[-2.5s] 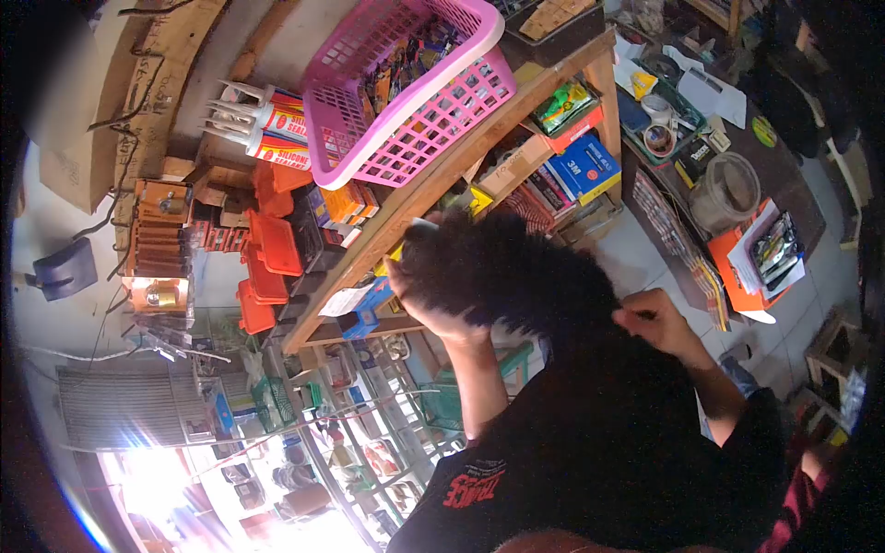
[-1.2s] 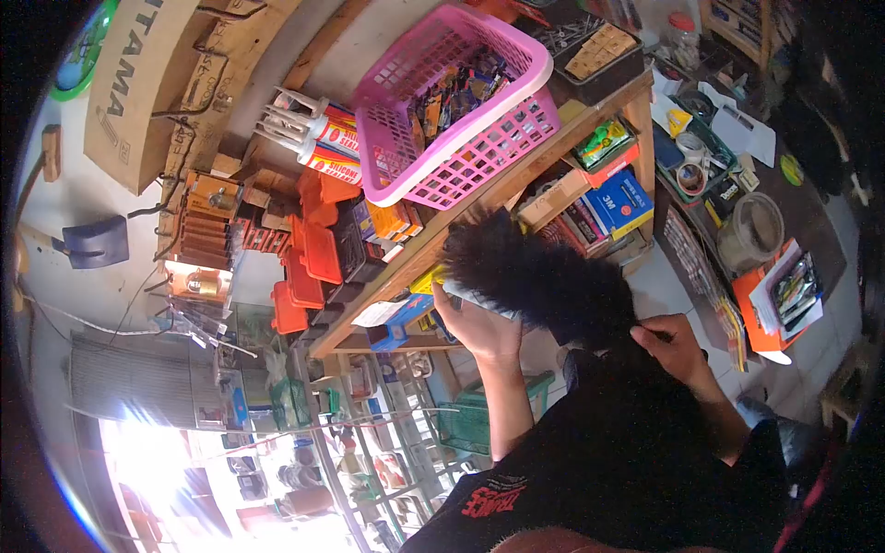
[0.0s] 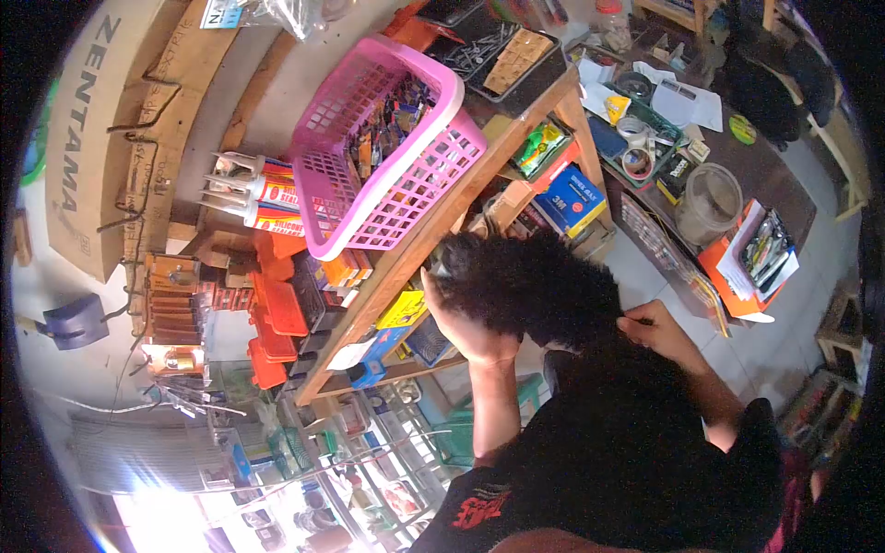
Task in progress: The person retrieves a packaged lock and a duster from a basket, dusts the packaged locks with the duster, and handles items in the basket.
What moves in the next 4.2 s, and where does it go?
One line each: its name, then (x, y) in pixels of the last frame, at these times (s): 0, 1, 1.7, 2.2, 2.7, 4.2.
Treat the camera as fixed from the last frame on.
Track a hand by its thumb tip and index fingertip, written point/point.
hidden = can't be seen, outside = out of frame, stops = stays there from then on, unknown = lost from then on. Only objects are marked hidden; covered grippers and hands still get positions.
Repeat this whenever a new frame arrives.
black feather duster with pink handle: (539, 293) (520, 306) (472, 301) (458, 315) (466, 346) (390, 408)
padlock in orange blister pack: hidden (413, 298) hidden hidden (392, 376) hidden
left hand: (423, 274)/(459, 229) (390, 305)/(429, 265) (343, 326)/(363, 288) (336, 353)/(347, 319) (395, 361)/(392, 347) (348, 400)/(352, 381)
right hand: (618, 324)/(623, 330) (593, 321)/(613, 334) (542, 310)/(569, 318) (524, 321)/(551, 328) (527, 349)/(554, 353) (464, 434)/(465, 423)

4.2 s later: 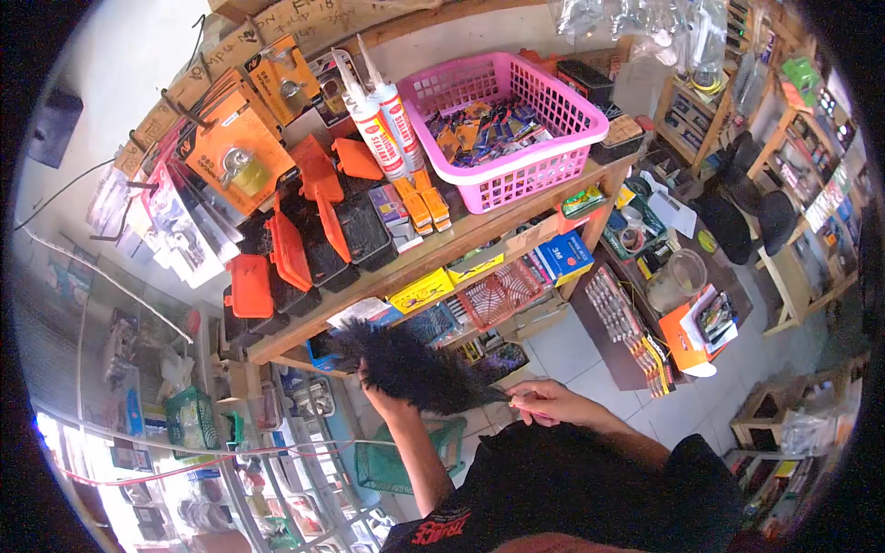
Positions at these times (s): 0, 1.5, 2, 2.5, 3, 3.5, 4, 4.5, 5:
black feather duster with pink handle: (422, 375) (405, 405) (417, 401) (404, 392) (410, 387) (413, 383) (413, 377) (426, 384) (434, 381)
left hand: (366, 356)/(378, 335) (347, 396)/(358, 377) (359, 394)/(369, 375) (335, 404)/(346, 372) (352, 393)/(366, 363) (350, 383)/(363, 352) (344, 382)/(378, 346) (322, 371)/(347, 330) (315, 373)/(340, 342)
right hand: (519, 402)/(507, 398) (488, 416)/(488, 422) (503, 411)/(503, 415) (503, 407)/(511, 418) (505, 418)/(515, 429) (508, 412)/(519, 422) (505, 411)/(507, 426) (519, 419)/(501, 436) (536, 406)/(527, 417)

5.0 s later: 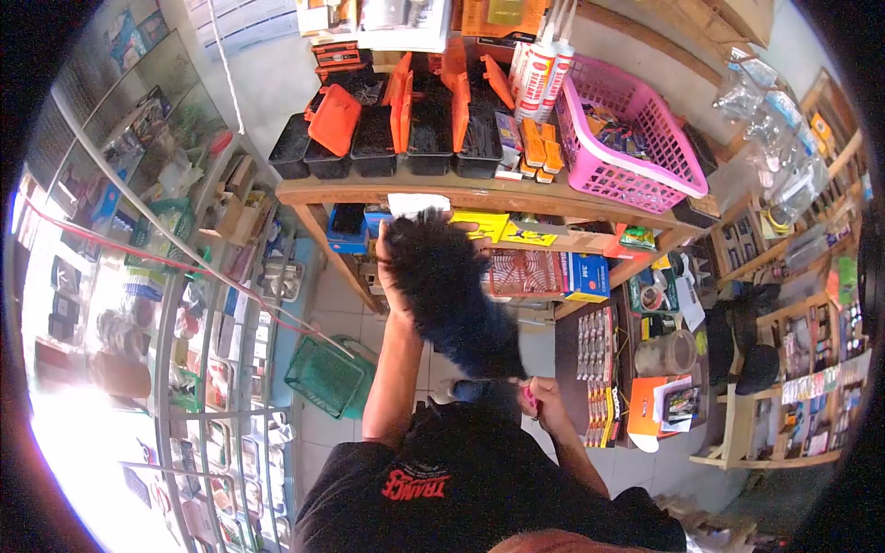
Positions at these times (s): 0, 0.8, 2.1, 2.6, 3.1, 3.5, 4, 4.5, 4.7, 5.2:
black feather duster with pink handle: (460, 307) (494, 250) (448, 304) (644, 181) (666, 144) (677, 147) stops
padlock in orange blister pack: hidden (395, 259) (388, 294) (433, 307) (436, 316) (469, 317) (480, 320) (630, 37) (617, 10) (568, 2)
left hand: (385, 224)/(442, 206) (339, 241)/(391, 226) (371, 282)/(414, 262) (417, 283)/(442, 287) (434, 298)/(450, 297) (461, 301)/(482, 294) (442, 308)/(483, 291) (369, 300)/(407, 295) (359, 332)/(381, 326) (373, 409)/(385, 414)
right hand: (533, 381)/(516, 389) (557, 372)/(529, 374) (516, 382)/(512, 391) (651, 327)/(650, 307) (683, 197)/(709, 187) (470, 351)/(503, 296) (473, 363)/(481, 303) (611, 56)/(639, 44) (600, 17)/(642, 15) (548, 3)/(586, 3)

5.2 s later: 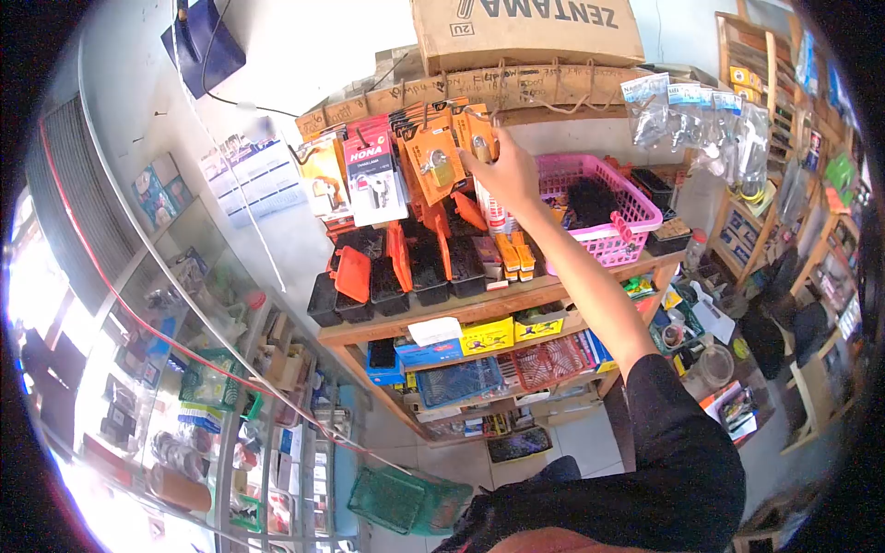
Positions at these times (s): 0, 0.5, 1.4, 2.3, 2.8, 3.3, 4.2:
black feather duster with pink handle: (596, 203) (596, 203) (594, 189) (630, 166) (632, 168) stops
padlock in orange blister pack: (478, 138) (466, 131) (459, 133) stops
left hand: (437, 515)/(450, 518) (432, 509)/(443, 511) (433, 451)/(442, 453) (611, 170)/(605, 172) (562, 217)/(547, 215) (565, 215)/(558, 204) (558, 202)/(552, 189)
right hand: (460, 153)/(487, 135) (458, 151)/(486, 117) (614, 202)/(610, 205) (637, 175)/(632, 182) (627, 184)/(624, 194) (632, 185)/(628, 202) (631, 191)/(631, 206)

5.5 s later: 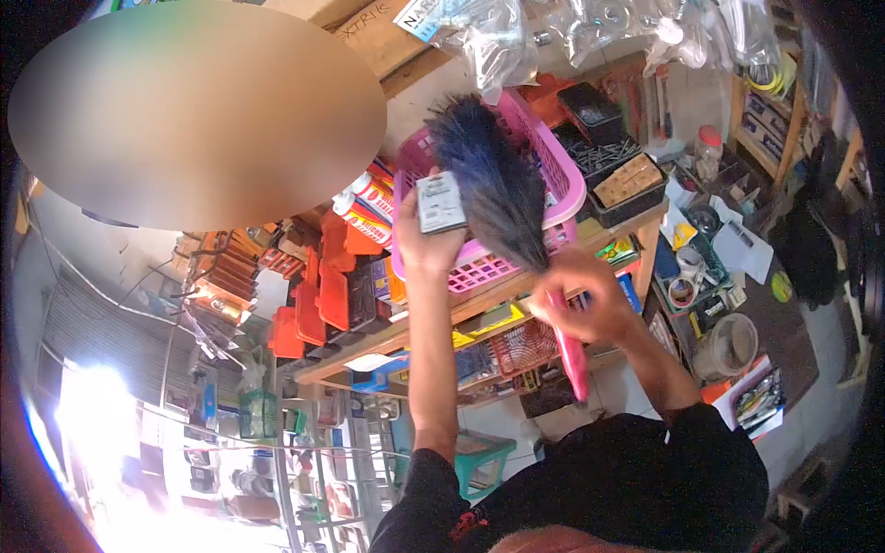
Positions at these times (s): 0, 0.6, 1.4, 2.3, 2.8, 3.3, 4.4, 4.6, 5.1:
black feather duster with pink handle: (501, 200) (537, 259) (498, 249) (467, 268) (480, 253) (491, 245) (497, 249) (487, 249) (479, 254)
packaged lock with white card backing: (440, 202) (443, 199) (437, 204) (418, 194) (409, 188) (416, 201) (420, 202) (413, 208) (406, 210)
left hand: (417, 187)/(432, 166) (409, 182)/(424, 154) (408, 181)/(430, 157) (416, 189)/(436, 162) (410, 185)/(429, 162) (402, 180)/(427, 159) (386, 186)/(429, 163) (393, 186)/(421, 164) (396, 184)/(423, 165)
right hand: (539, 305)/(552, 303) (577, 353)/(572, 330) (545, 351)/(534, 319) (525, 358)/(514, 321) (520, 356)/(511, 320) (536, 341)/(526, 318) (543, 344)/(534, 326) (552, 331)/(543, 326) (548, 331)/(543, 334)

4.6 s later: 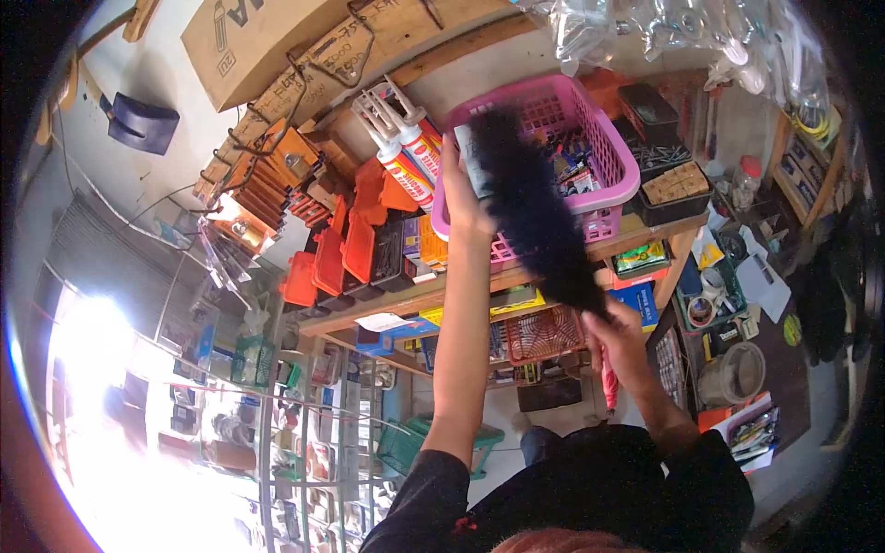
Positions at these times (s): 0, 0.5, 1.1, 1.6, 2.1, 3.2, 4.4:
black feather duster with pink handle: (536, 218) (529, 221) (555, 223) (536, 241) (567, 220) (525, 235) (522, 272)
packaged lock with white card backing: (472, 160) (463, 162) (478, 162) (477, 140) (487, 163) hidden (487, 155)
right hand: (588, 314)/(578, 308) (586, 312)/(578, 315) (595, 313)/(589, 323) (598, 333)/(593, 335) (606, 328)/(598, 313) (580, 334)/(573, 322) (547, 361)/(547, 377)

